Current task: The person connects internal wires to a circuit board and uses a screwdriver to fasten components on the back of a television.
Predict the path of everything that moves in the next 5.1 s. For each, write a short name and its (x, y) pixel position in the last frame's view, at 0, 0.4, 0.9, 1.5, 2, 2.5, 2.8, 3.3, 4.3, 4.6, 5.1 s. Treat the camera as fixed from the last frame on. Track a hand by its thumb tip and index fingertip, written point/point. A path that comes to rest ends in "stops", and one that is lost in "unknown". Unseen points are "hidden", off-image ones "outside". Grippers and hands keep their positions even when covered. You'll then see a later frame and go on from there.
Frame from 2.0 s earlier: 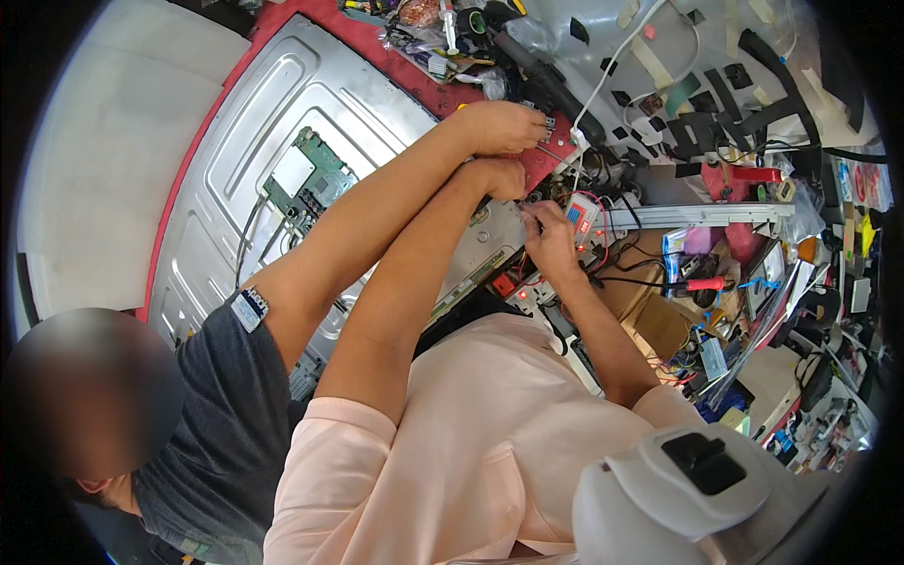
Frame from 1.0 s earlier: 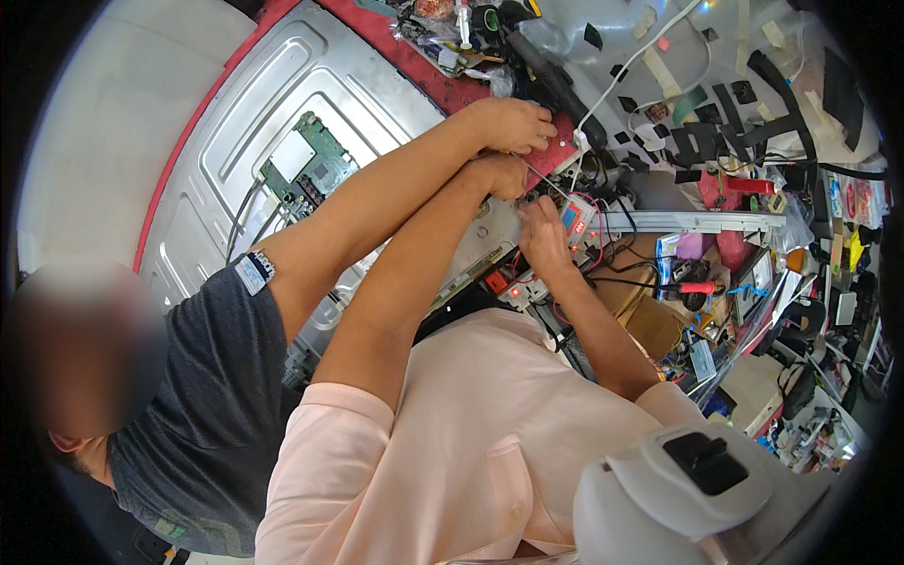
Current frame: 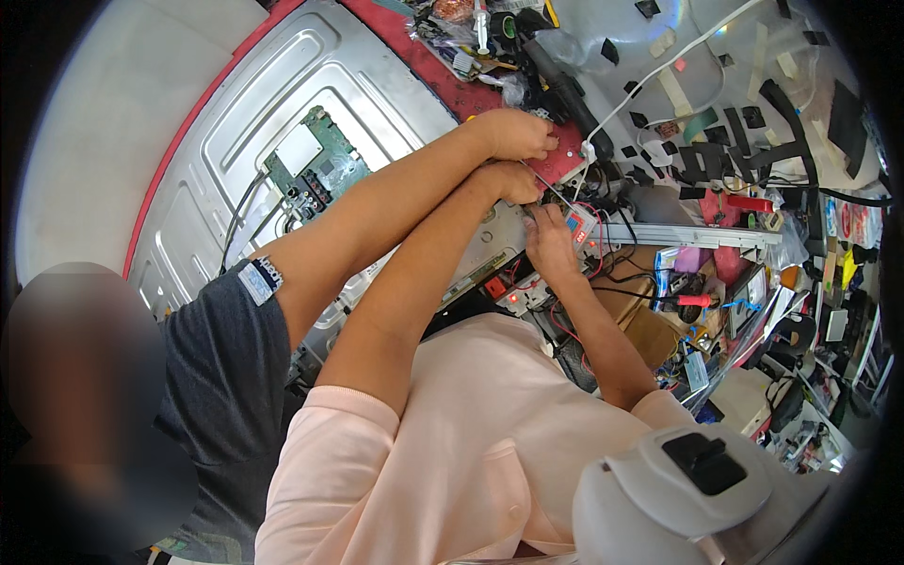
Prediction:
small silver metal bracket: (527, 213) (529, 217) (563, 212) (533, 210) stops
left hand: (527, 156)/(529, 151) (522, 200)/(518, 194) (519, 218)/(516, 205) (515, 203)/(518, 202) (531, 204)/(516, 200) (528, 206)/(515, 203) (529, 208)/(517, 203) stops
right hand: (531, 222)/(529, 208) (538, 221)/(534, 210) (562, 211)/(561, 209) (535, 217)/(537, 212) (529, 225)/(532, 217) stops

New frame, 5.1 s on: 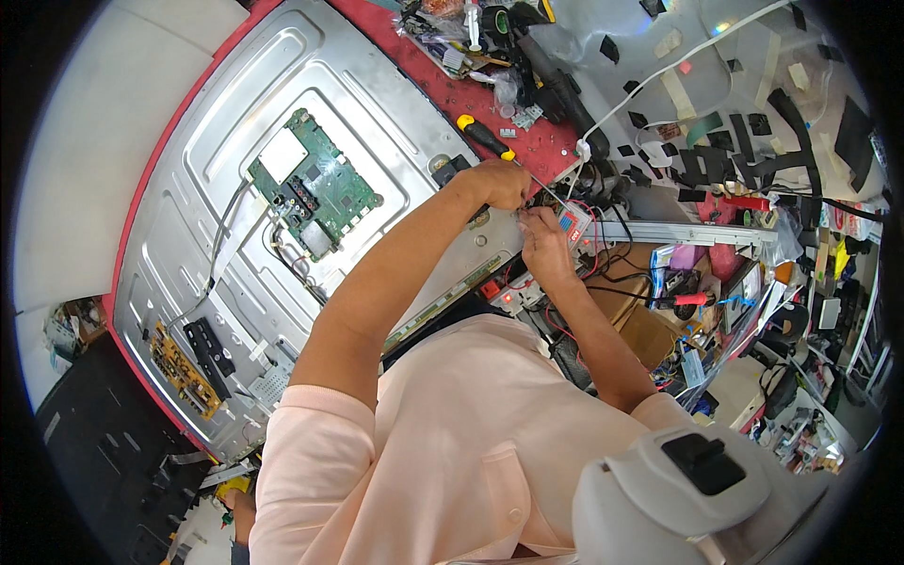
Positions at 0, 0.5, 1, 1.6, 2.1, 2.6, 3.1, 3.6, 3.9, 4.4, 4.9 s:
left hand: (519, 205)/(516, 200) (512, 208)/(515, 206) (510, 211)/(510, 210) (511, 214)/(494, 209) (511, 214)/(492, 209) (515, 213)/(498, 208) (517, 214)/(501, 209) (519, 212)/(506, 210) (522, 213)/(507, 207) stops

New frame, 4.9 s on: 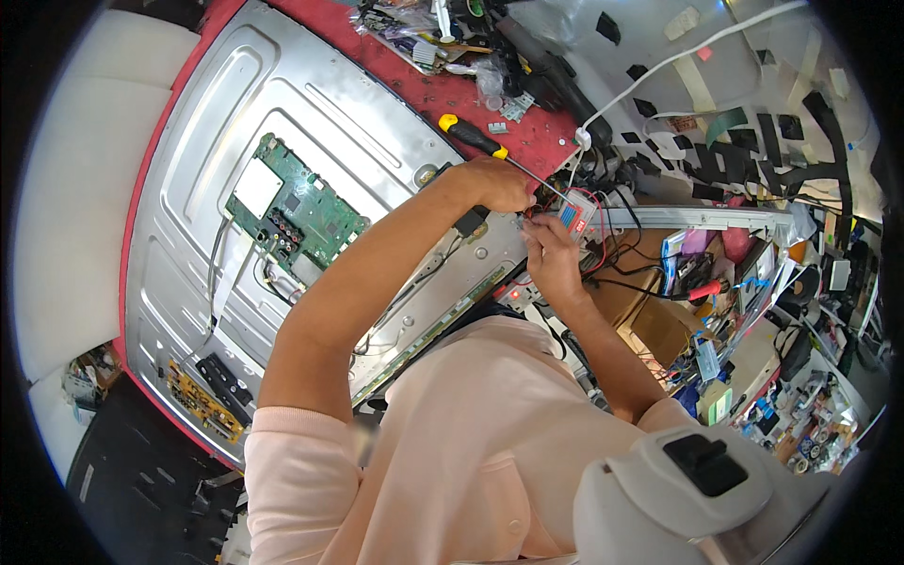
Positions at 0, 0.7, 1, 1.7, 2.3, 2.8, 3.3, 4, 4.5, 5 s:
left hand: (531, 203)/(505, 199) (509, 218)/(498, 207) (508, 214)/(497, 207) (516, 210)/(498, 205) (516, 209)/(501, 205) (501, 213)/(500, 207) (509, 231)/(508, 243) (516, 216)/(516, 234) (504, 199)/(499, 196) (522, 207)/(502, 195)
right hand: (529, 237)/(526, 225) (524, 234)/(527, 223) (520, 235)/(523, 220) (529, 232)/(525, 217) (524, 231)/(525, 219) (523, 232)/(524, 222) (520, 235)/(520, 219) (518, 217)/(511, 228) (520, 213)/(515, 230) (528, 212)/(518, 217)

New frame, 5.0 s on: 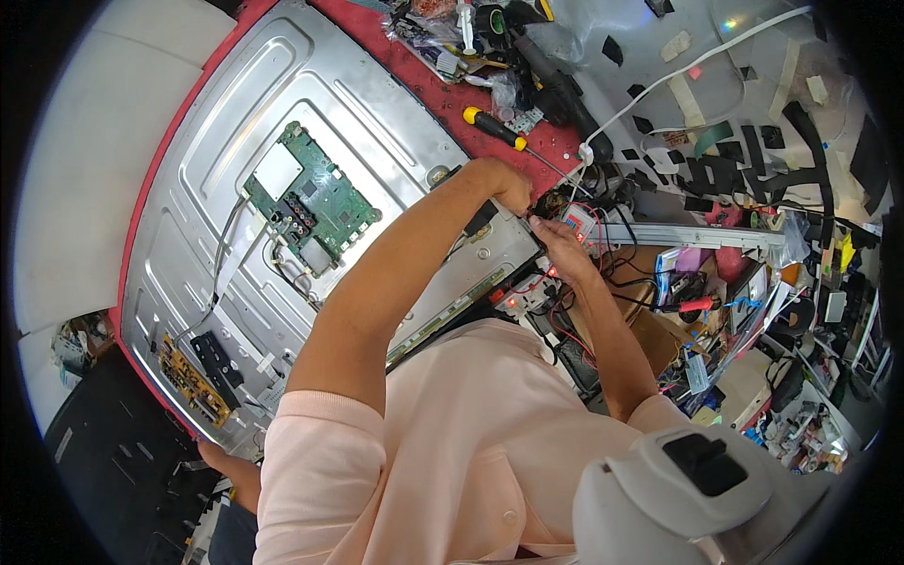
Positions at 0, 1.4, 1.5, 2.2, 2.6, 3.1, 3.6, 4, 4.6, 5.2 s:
right hand: (531, 221)/(521, 227) (526, 220)/(525, 226) (526, 221)/(525, 226) (526, 218)/(525, 222) (526, 216)/(528, 217) (530, 220)/(520, 228) (523, 224)/(523, 231) (519, 240)/(533, 222) (531, 233)/(532, 224) (532, 234)/(534, 225)

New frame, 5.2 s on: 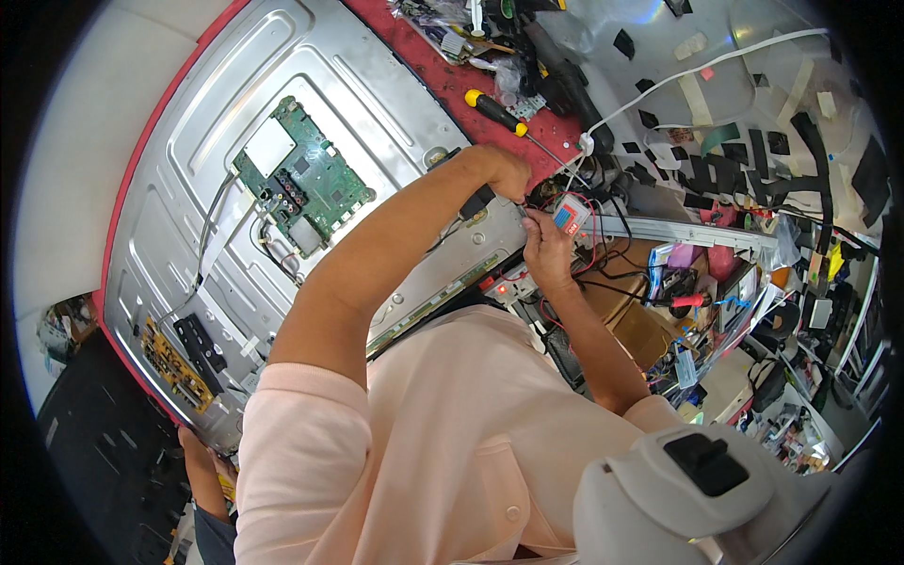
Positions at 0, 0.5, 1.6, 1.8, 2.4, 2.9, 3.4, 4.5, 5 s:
small silver metal bracket: (521, 212) (516, 215) hidden hidden hidden hidden hidden hidden (504, 241)
left hand: (517, 203)/(505, 195) (498, 212)/(511, 201) (502, 201)/(510, 200) (500, 220)/(505, 202) (511, 230)/(505, 206) (487, 219)/(484, 217) (440, 273)/(435, 272) (492, 255)/(496, 247) (488, 241)/(493, 235)
right hand: (527, 222)/(529, 213) (524, 212)/(523, 206) (502, 238)/(513, 212) (503, 238)/(506, 212) (513, 226)/(502, 214) (517, 221)/(508, 207) (525, 213)/(520, 204) (531, 219)/(528, 205) (513, 242)/(503, 239)

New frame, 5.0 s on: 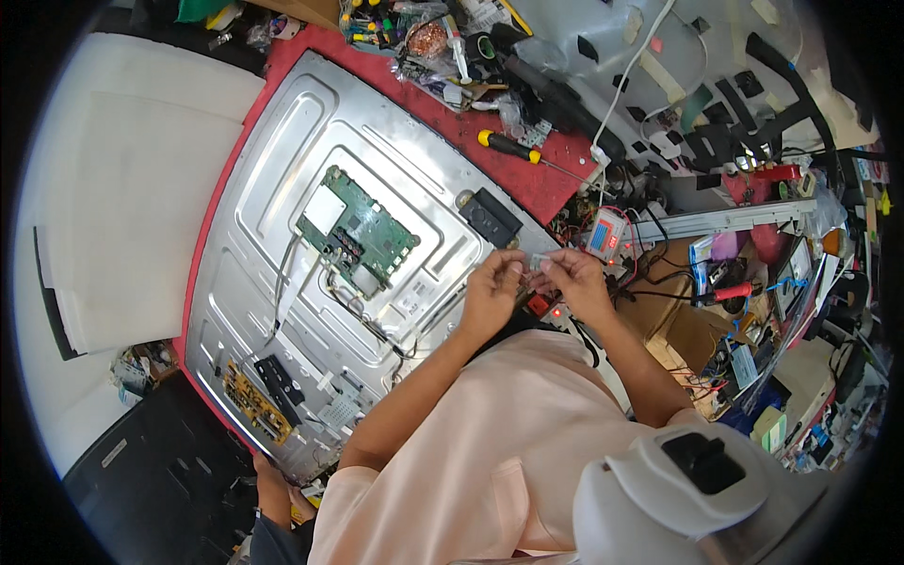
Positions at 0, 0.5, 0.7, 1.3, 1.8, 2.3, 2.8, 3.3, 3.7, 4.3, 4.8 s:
small silver metal bracket: (535, 263) (515, 253) (488, 271) (453, 344) (467, 321) (464, 318) (469, 318) (469, 328) (503, 269) (494, 307) (507, 268)
left hand: (519, 265)/(525, 259) (511, 266)/(512, 267) (486, 277)/(495, 283) (440, 336)/(458, 340) (447, 390)/(454, 383) (422, 392)/(421, 390) (421, 388)/(419, 383) (424, 390)/(421, 387) (428, 389)/(426, 383) (456, 370)/(458, 362) (467, 355)/(473, 349)
right hand: (544, 263)/(535, 261) (522, 267)/(514, 246) (490, 284)/(479, 263) (439, 351)/(435, 342) (457, 318)/(458, 316) (465, 326)/(456, 313) (477, 326)/(461, 310) (479, 337)/(461, 321) (501, 272)/(485, 256) (504, 310)/(493, 300) (516, 272)/(504, 258)

